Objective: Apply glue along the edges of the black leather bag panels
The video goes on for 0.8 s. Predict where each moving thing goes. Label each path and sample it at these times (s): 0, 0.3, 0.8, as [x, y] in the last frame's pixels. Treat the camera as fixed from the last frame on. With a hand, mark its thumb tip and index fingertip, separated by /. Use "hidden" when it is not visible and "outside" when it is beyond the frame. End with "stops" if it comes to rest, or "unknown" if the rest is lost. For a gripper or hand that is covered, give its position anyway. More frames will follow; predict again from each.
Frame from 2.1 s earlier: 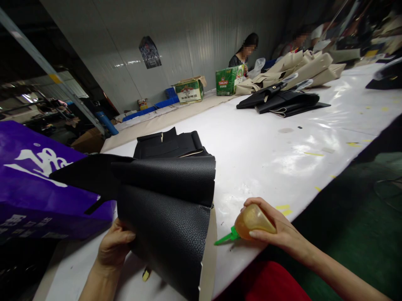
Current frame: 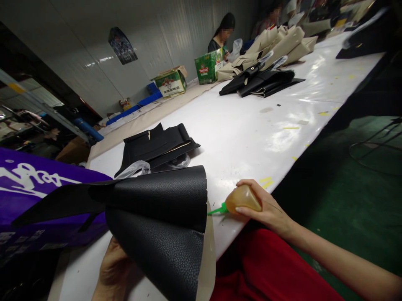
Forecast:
glue squeeze bottle with green nozzle: [242, 201] [244, 203] [237, 183]
right hand: [236, 207]/[238, 188] [239, 210]/[239, 191] [232, 189]/[234, 171]

